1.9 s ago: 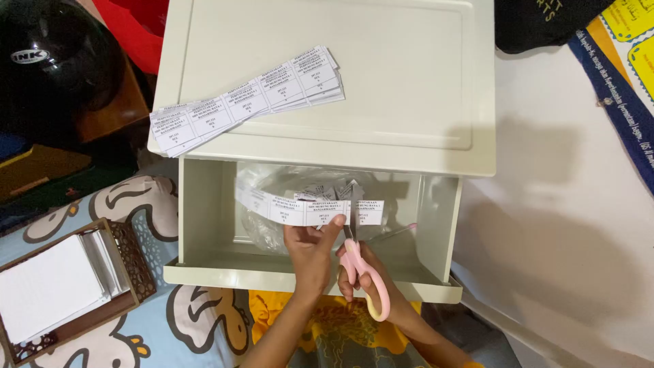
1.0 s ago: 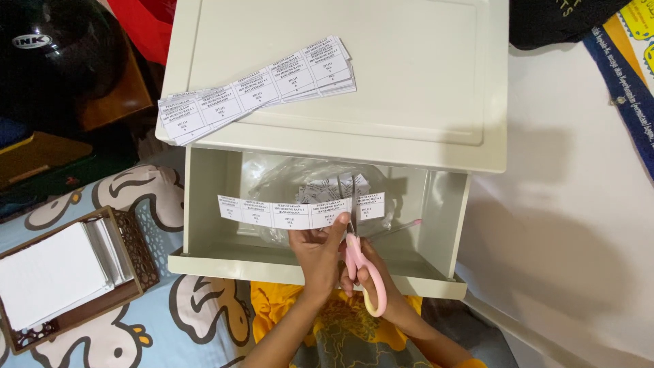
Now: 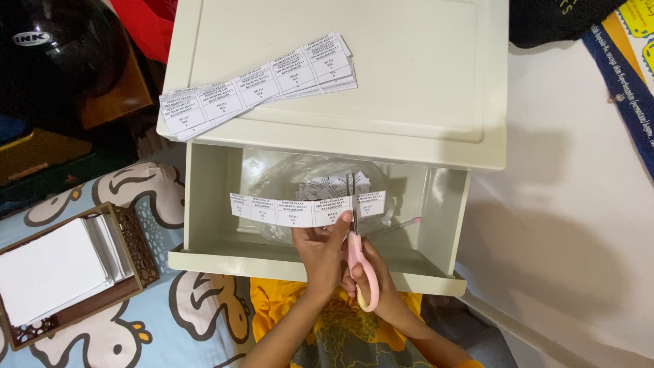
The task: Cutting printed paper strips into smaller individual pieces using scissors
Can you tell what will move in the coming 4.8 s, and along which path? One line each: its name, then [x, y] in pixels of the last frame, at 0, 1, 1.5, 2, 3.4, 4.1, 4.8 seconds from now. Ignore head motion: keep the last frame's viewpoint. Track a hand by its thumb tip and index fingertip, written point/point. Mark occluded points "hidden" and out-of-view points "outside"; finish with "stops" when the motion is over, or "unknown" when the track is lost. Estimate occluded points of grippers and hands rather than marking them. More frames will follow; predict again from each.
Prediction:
printed paper strip: [306, 212] [270, 213] [284, 224] [276, 228] [277, 222] [274, 225] [288, 225]
left hand: [347, 214]/[323, 208] [329, 214]/[302, 196] [337, 216]/[305, 193] [342, 219]/[309, 193] [293, 225]/[287, 198] [310, 218]/[285, 203] [324, 221]/[298, 204]
right hand: [357, 271]/[341, 253] [357, 275]/[338, 263] [357, 276]/[338, 261] [362, 274]/[340, 258] [348, 265]/[339, 254] [365, 283]/[337, 264] [363, 280]/[335, 265]

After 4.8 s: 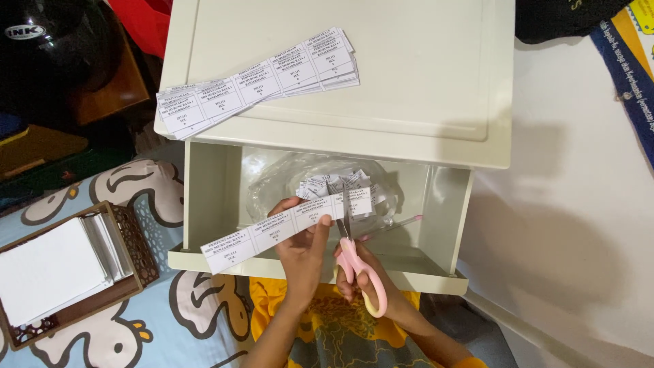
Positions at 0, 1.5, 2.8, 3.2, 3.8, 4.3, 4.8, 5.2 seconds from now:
printed paper strip: [288, 223] [286, 154] stops
left hand: [324, 218]/[298, 201] [317, 213]/[297, 182] stops
right hand: [365, 279]/[336, 262] [364, 283]/[336, 264] [355, 281]/[335, 266] [359, 283]/[335, 268] [356, 279]/[337, 267] [348, 277]/[335, 264] [343, 277]/[332, 261] [341, 274]/[335, 264]

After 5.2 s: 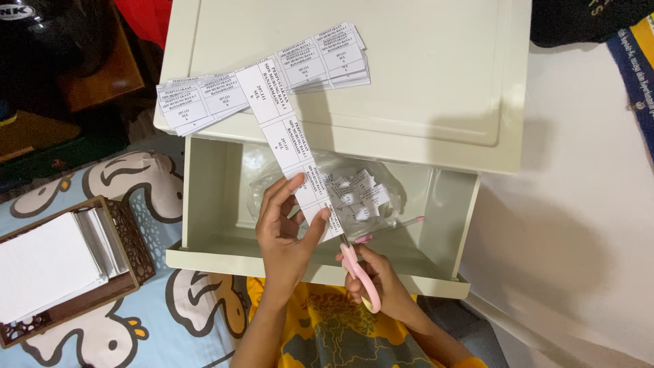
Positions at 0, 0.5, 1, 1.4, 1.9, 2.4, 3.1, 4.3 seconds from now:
pink-handled scissors: [349, 254] [351, 253] [359, 260] [370, 258] [379, 259] [381, 257] [380, 252] [395, 241]
printed paper strip: [291, 151] [293, 153] [324, 166] [355, 178] [370, 194] [372, 193] [373, 188] [305, 143]
left hand: [324, 211]/[303, 178] [327, 211]/[304, 177] [326, 220]/[325, 186] [330, 234]/[342, 197] [331, 239]/[355, 206] [336, 239]/[358, 204] [339, 234]/[359, 197] [305, 181]/[297, 173]
right hand: [344, 273]/[337, 263] [345, 279]/[336, 260] [357, 279]/[348, 271] [380, 280]/[360, 272] [402, 286]/[374, 268] [404, 290]/[378, 272] [394, 285]/[377, 264] [400, 263]/[385, 253]

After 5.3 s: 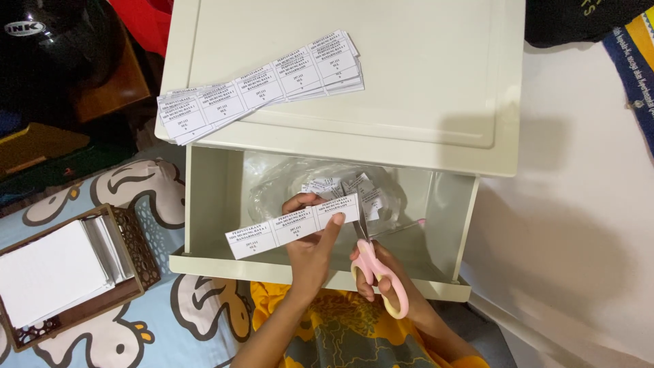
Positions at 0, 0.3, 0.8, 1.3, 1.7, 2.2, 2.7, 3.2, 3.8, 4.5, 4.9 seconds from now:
pink-handled scissors: [369, 255] [369, 253] [368, 252] [368, 250] [369, 247] [360, 262] stops
printed paper strip: [294, 226] [295, 228] [296, 227] [298, 226] [301, 221] [287, 222] [319, 228] [321, 227] [304, 231] stops
left hand: [336, 216]/[312, 198] [337, 219]/[312, 200] [338, 218]/[312, 198] [341, 219]/[313, 197] [315, 224]/[300, 203] [306, 225]/[283, 209] [333, 230]/[315, 217] [335, 229]/[319, 215] [336, 227]/[319, 212] stops
right hand: [387, 284]/[351, 262] [384, 284]/[352, 260] [382, 283]/[353, 258] [372, 279]/[354, 257] [366, 272]/[354, 253] [377, 289]/[345, 270] [369, 291]/[343, 269] [368, 289]/[346, 268] [361, 284]/[343, 268] [374, 291]/[346, 271] [365, 289]/[346, 269]

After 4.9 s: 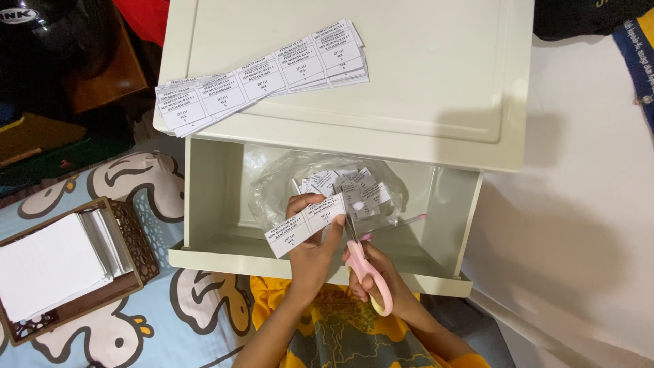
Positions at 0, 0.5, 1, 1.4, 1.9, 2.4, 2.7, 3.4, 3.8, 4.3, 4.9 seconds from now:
printed paper strip: [306, 223] [305, 220] [306, 219] [308, 214] [303, 209] [319, 200] [331, 205] [334, 206] [335, 207] [331, 206] [327, 207]
left hand: [337, 217]/[319, 201] [338, 217]/[320, 198] [339, 216]/[321, 197] [331, 220]/[308, 190] [284, 222]/[277, 204] [312, 218]/[299, 204] [317, 211]/[311, 202] [323, 213]/[314, 204] [324, 211]/[316, 204] stops
right hand: [365, 282]/[345, 262] [363, 279]/[345, 262] [349, 274]/[344, 261] [352, 270]/[345, 259] [356, 267]/[344, 258] [366, 283]/[340, 266] [363, 281]/[340, 264] [366, 278]/[344, 261] [366, 277]/[345, 259] [358, 274]/[345, 259] [356, 273]/[345, 259]

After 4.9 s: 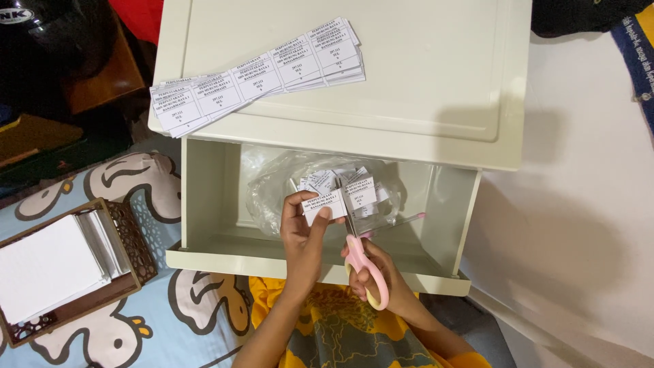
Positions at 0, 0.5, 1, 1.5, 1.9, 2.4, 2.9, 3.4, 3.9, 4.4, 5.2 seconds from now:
pink-handled scissors: [356, 248] [358, 248] [359, 252] [358, 250] [356, 250] [355, 248] [355, 247] [369, 229] stops
printed paper strip: [254, 76] [254, 76] [254, 76] [254, 76] [254, 76] [254, 76] [254, 76] [254, 76] [252, 73] [232, 68] [201, 77]
left hand: [324, 209]/[316, 198] [324, 208]/[317, 198] [324, 207]/[315, 197] [325, 208]/[315, 198] [326, 207]/[316, 198] [324, 207]/[315, 198] [327, 206]/[319, 194] [298, 190]/[288, 169] [187, 102]/[145, 86] [156, 90]/[134, 84] [84, 104]/[82, 90]
right hand: [354, 272]/[344, 258] [352, 269]/[344, 259] [369, 280]/[346, 262] [367, 277]/[346, 260] [364, 276]/[345, 259] [349, 268]/[341, 258] [360, 269]/[342, 259] [379, 238]/[356, 242] [376, 233]/[356, 238] stops

